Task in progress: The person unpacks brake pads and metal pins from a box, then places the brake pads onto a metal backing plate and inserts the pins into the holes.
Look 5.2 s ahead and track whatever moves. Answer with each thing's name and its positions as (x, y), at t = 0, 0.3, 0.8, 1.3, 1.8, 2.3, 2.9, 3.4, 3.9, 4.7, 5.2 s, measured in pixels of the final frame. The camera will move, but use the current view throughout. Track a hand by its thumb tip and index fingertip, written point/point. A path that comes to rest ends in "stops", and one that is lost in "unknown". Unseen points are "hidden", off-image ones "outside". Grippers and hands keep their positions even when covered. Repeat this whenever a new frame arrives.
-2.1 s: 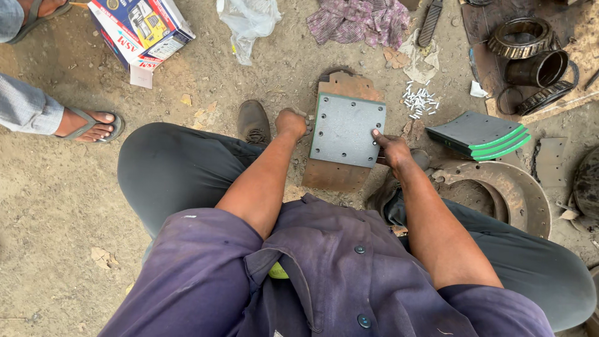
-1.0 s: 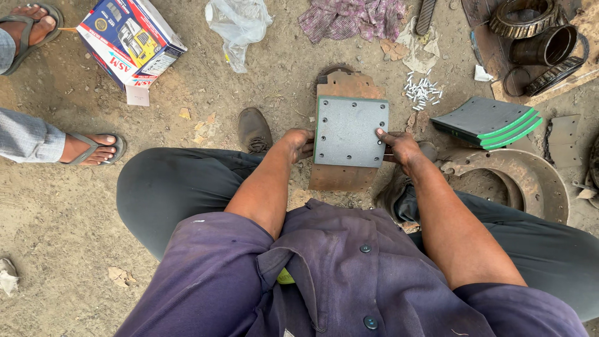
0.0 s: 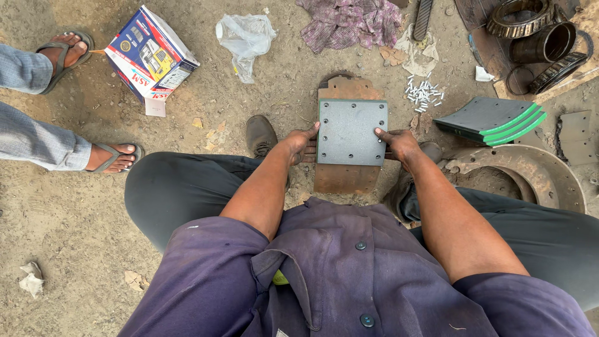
grey brake lining pad with green edge: (352, 132) (352, 131) (351, 130) (350, 133) (353, 132) (347, 132) (352, 129) (354, 119) (380, 124) hidden hidden
rusty curved metal brake shoe: (348, 170) (349, 170) (349, 169) (346, 172) (349, 170) (344, 171) (348, 168) (350, 159) (351, 159) (561, 102) (399, 221)
left hand: (320, 123)/(322, 137) (320, 123)/(322, 136) (319, 123)/(321, 133) (317, 123)/(320, 134) (320, 124)/(321, 134) (315, 124)/(315, 133) (323, 122)/(318, 133) (324, 113)/(322, 127) (357, 113)/(347, 117) (232, 113)/(276, 110) outside
right hand: (376, 130)/(381, 138) (376, 130)/(383, 138) (390, 124)/(379, 133) (386, 126)/(375, 137) (389, 126)/(376, 135) (384, 126)/(367, 137) (386, 122)/(376, 135) (388, 115)/(380, 126) (426, 113)/(402, 113) (545, 1)/(547, 8) (457, 151)/(438, 147)

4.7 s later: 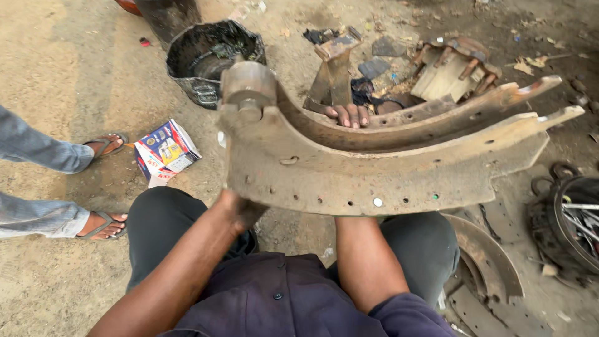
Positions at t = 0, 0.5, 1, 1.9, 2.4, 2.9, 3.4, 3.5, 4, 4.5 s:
rusty curved metal brake shoe: (374, 154) (322, 235) (295, 207) (291, 188) (299, 194) (294, 185) stops
handful of small silver rivet pins: (358, 189) (358, 189) (358, 189) (358, 189) (358, 189) (358, 189) (361, 194) (366, 194) (369, 197) (371, 192)
left hand: (235, 138)/(253, 145) (241, 95)/(262, 101) (252, 167)/(268, 171) (242, 165)/(259, 167) (249, 174)/(248, 184) (243, 167)/(241, 178) (245, 164)/(243, 174) (246, 164)/(244, 175) (250, 170)/(248, 180) (252, 172)/(251, 183)
right hand: (368, 125)/(366, 126) (361, 204)/(348, 198) (364, 200)/(343, 202) (337, 169)/(327, 178) (348, 172)/(348, 176) (364, 209)/(369, 196) (368, 212)/(372, 204) (372, 209)/(375, 206) (389, 206)/(384, 205) (393, 201)/(390, 200)

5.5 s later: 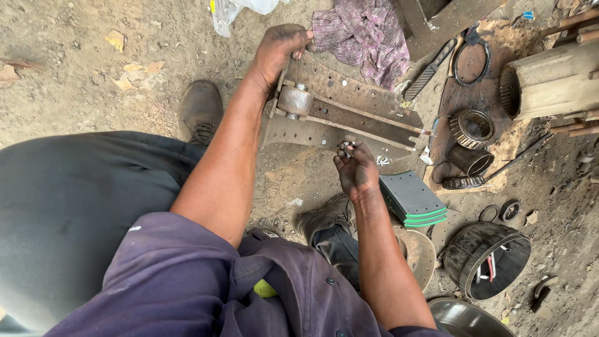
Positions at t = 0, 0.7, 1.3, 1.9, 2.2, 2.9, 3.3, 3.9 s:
rusty curved metal brake shoe: (344, 114) (344, 115) (347, 119) (346, 121) (346, 119) (346, 126) (354, 124) (356, 131)
handful of small silver rivet pins: (346, 149) (352, 147) (346, 153) (343, 154) (345, 152) (328, 168) (349, 170) (365, 168)
left hand: (310, 35)/(302, 51) (312, 38)/(306, 53) (310, 37)/(298, 55) (311, 43)/(301, 58) (314, 42)/(304, 58) (308, 48)/(297, 64) (306, 45)/(304, 58) (310, 50)/(299, 68)
right hand: (349, 148)/(348, 138) (352, 147)/(353, 144) (340, 156)/(345, 153) (333, 156)/(347, 158) (339, 154)/(348, 156) (330, 163)/(329, 161) (353, 170)/(352, 166) (365, 168)/(368, 167)

